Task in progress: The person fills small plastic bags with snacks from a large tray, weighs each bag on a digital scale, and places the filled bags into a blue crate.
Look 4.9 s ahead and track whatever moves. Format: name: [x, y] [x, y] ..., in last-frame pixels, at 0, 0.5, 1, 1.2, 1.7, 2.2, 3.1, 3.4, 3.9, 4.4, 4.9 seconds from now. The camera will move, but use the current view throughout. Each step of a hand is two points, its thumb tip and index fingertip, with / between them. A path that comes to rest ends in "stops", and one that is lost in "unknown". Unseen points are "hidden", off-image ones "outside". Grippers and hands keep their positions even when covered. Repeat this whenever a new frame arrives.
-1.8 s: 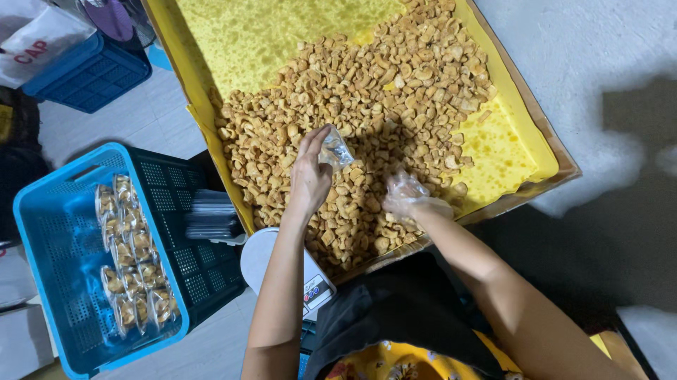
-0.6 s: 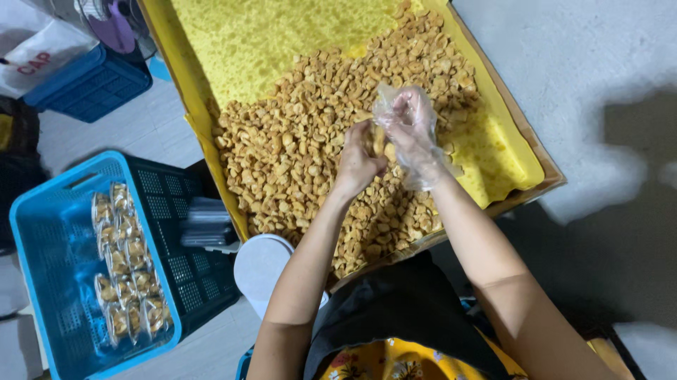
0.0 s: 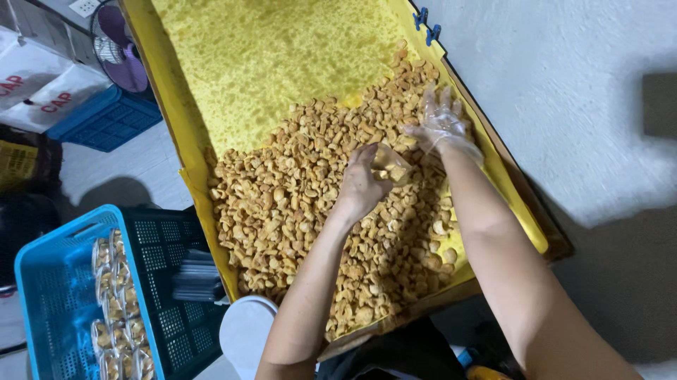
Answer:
clear plastic stand-up pouch: [391, 165] [402, 168] [390, 194] [409, 191] [395, 190] [379, 196] [359, 146] [341, 148] [334, 144] [333, 195] [320, 245]
handful of golden snack pieces: hidden hidden [431, 165] [421, 177] [394, 187] [372, 192] hidden hidden hidden hidden hidden
left hand: [386, 185]/[376, 145] [406, 178]/[393, 144] [382, 212]/[373, 170] [414, 209]/[400, 168] [401, 215]/[383, 168] [380, 216]/[369, 180] [351, 165]/[345, 130] [331, 172]/[330, 133] [321, 170]/[316, 124] [318, 227]/[312, 176] [306, 268]/[305, 221]
right hand: [400, 131]/[431, 88] [411, 185]/[413, 175] [434, 171]/[430, 147] [435, 171]/[438, 138] [403, 173]/[411, 142] [446, 153]/[455, 133] [363, 75]/[370, 47] [370, 61]/[383, 32] [371, 171]/[375, 163] [415, 131]/[431, 106] [374, 241]/[367, 221]

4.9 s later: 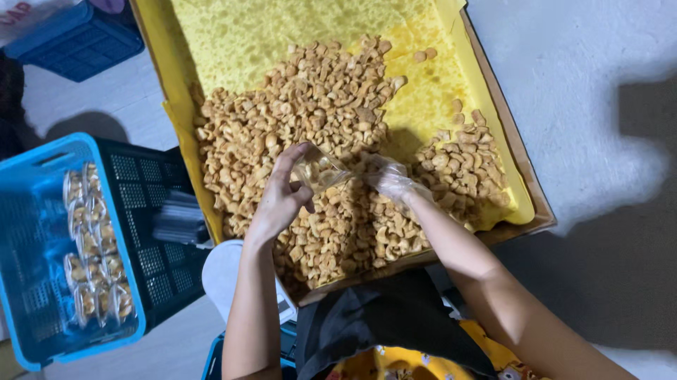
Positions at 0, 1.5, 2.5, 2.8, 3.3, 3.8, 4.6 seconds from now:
clear plastic stand-up pouch: [322, 171] [302, 205] [315, 207] [309, 206] [243, 245] [192, 306] [176, 318]
left hand: [307, 192]/[308, 147] [287, 220]/[292, 181] [303, 217]/[306, 180] [294, 220]/[300, 185] [230, 261]/[229, 226] [177, 320]/[159, 292] [149, 319]/[145, 305]
right hand: [369, 182]/[363, 163] [346, 212]/[350, 182] [307, 205]/[277, 186] [323, 177]/[310, 162] [337, 197]/[333, 182] [261, 245]/[253, 237] [249, 241]/[243, 232]

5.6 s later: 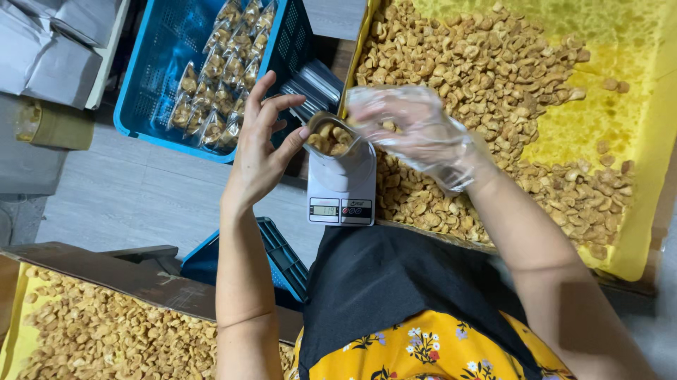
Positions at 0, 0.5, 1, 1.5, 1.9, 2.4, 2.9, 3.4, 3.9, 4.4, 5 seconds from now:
clear plastic stand-up pouch: [335, 142] [339, 147] [396, 76] [442, 54] [418, 53] [386, 75] [416, 83] [431, 92] [457, 105] [462, 99] [450, 76]
left hand: [309, 131]/[300, 102] [335, 173]/[327, 149] [378, 24]/[366, 28] [433, 22]/[406, 16] [441, 93]/[393, 15] [402, 112]/[366, 60] [426, 124]/[387, 63] [434, 132]/[408, 65] [452, 148]/[425, 66] [455, 146]/[433, 54] [446, 65]/outside
right hand: [363, 136]/[360, 123] [411, 105]/[397, 94] [430, 136]/[414, 123] [446, 124]/[428, 108] [450, 115]/[429, 106] [444, 194]/[443, 186] [437, 190]/[437, 188] [481, 153]/[476, 145] [518, 71]/[508, 43] [493, 146]/[487, 139] [466, 134]/[451, 113]

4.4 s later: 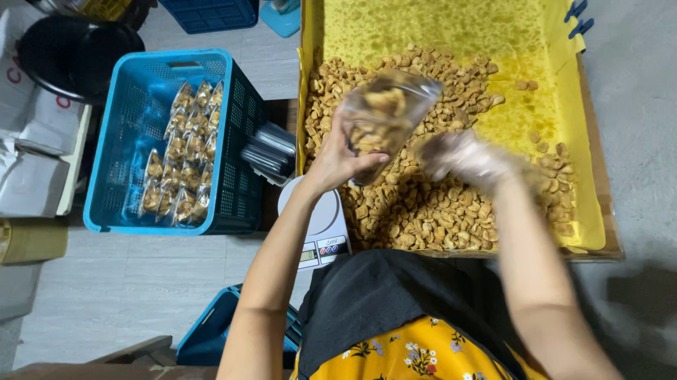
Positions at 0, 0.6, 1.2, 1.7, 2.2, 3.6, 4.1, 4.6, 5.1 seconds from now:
clear plastic stand-up pouch: [383, 121] [366, 105] [356, 116] [349, 116] [349, 142] [330, 220] [325, 226] [327, 231] [271, 256]
left hand: [388, 162]/[350, 91] [350, 99]/[320, 28] [341, 61]/[329, 60] [347, 94]/[339, 87] [339, 103]/[326, 103] [296, 182]/[289, 164] [317, 173]/[312, 163] [280, 222]/[267, 225] [212, 245]/[221, 238]
right hand: [421, 154]/[415, 150] [400, 149]/[385, 135] [392, 153]/[373, 143] [385, 163]/[365, 139] [402, 145]/[379, 147] [317, 171]/[312, 167] [313, 171]/[313, 172] [313, 179]/[311, 175] [235, 210]/[232, 210]

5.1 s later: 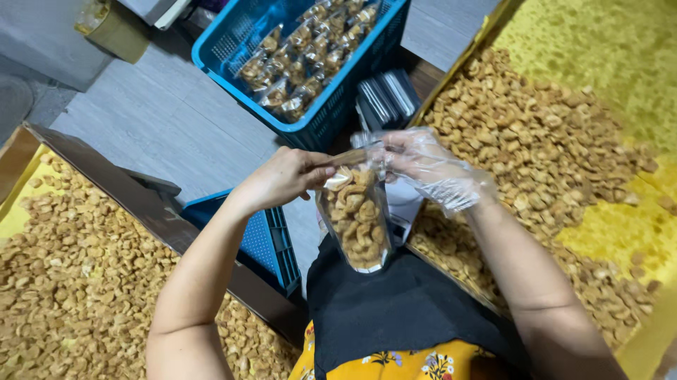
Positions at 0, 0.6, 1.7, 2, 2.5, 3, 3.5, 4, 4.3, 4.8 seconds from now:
clear plastic stand-up pouch: [354, 209] outside [291, 21] stops
clear plastic stand-up pouch: hidden hidden hidden hidden [355, 106] [507, 153] [535, 180] [529, 181] [511, 185] [549, 176]
left hand: [334, 171]/[338, 168] outside [298, 3]/[295, 18] [371, 104]/[361, 113] [356, 101]/[351, 105] [484, 176]/[487, 174] [509, 197]/[508, 195] [511, 215]/[517, 211] [500, 211]/[529, 201] [491, 196]/[526, 158]
right hand: [374, 155]/[366, 150] outside outside [476, 126]/[473, 122] [504, 218]/[491, 203] [491, 174]/[492, 170] [518, 205]/[505, 198] [515, 212]/[509, 219] [518, 207]/[508, 213] [553, 182]/[550, 177]

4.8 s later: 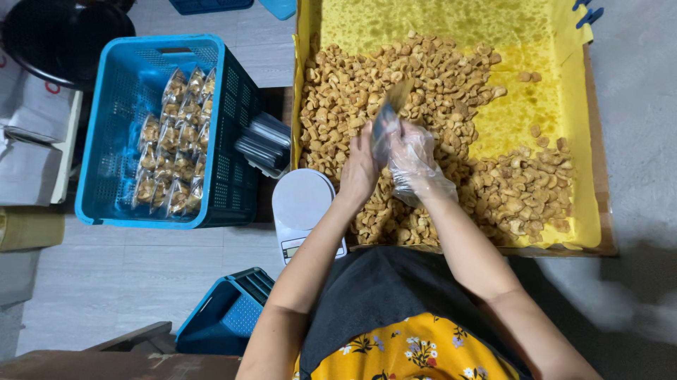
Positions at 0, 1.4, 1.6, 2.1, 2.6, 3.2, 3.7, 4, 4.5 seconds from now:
clear plastic stand-up pouch: [388, 121] [396, 139] [394, 141] [415, 141] [409, 130] [399, 112] [361, 130] [373, 124] [391, 127]
left hand: [365, 162]/[363, 119] [357, 120]/[356, 122] [354, 119]/[353, 115] [357, 124]/[358, 133] [369, 127]/[370, 121] [377, 120]/[405, 96] [347, 145]/[359, 108] [359, 137]/[370, 101] [379, 142]/[391, 110]
right hand: [391, 124]/[390, 120] [426, 158]/[421, 162] [423, 154]/[424, 160] [466, 155]/[456, 144] [421, 139]/[417, 137] [443, 105]/[444, 75] [432, 125]/[446, 102] [437, 158]/[430, 126] [436, 150]/[439, 131]

